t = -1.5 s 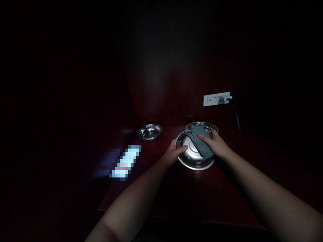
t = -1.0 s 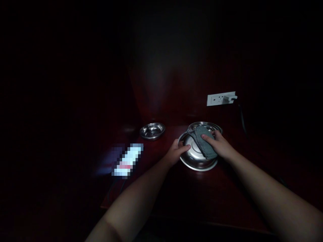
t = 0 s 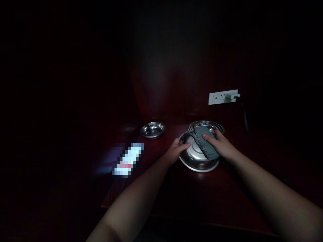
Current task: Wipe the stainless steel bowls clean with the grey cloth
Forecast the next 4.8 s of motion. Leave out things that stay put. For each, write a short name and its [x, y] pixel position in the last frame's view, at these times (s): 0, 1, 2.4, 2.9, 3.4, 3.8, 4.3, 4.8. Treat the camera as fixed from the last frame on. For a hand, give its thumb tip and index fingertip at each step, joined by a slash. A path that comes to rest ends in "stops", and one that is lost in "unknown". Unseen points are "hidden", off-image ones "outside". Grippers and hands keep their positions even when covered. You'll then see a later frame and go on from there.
stainless steel bowl: [199, 151] [199, 151] [197, 146] stops
left hand: [191, 144]/[188, 141] [190, 145]/[187, 140] [183, 140]/[184, 140] [182, 138]/[183, 137] [182, 137]/[183, 137] [182, 138]/[183, 137] [181, 136]/[183, 136] [180, 136]/[182, 135]

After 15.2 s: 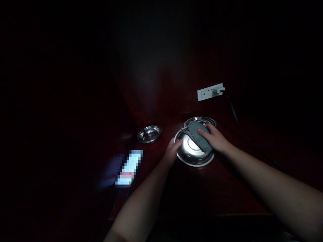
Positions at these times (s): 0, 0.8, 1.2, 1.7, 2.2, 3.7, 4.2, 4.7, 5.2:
grey cloth: [199, 136] [204, 130] [201, 134] [199, 135] [199, 135] [200, 134] [200, 135] [200, 136] [199, 137]
left hand: [181, 140]/[182, 137] [175, 136]/[184, 135] [179, 139]/[181, 135] [176, 136]/[178, 133] [176, 136]/[178, 133] [176, 137]/[178, 134] [177, 137]/[178, 134] stops
right hand: [198, 130]/[201, 130] [203, 124]/[205, 126] [199, 128]/[202, 129] [196, 138]/[199, 127] [196, 139]/[199, 127] [211, 124]/[199, 126] [202, 127]/[200, 128] [197, 131]/[199, 128] [196, 132]/[198, 128]

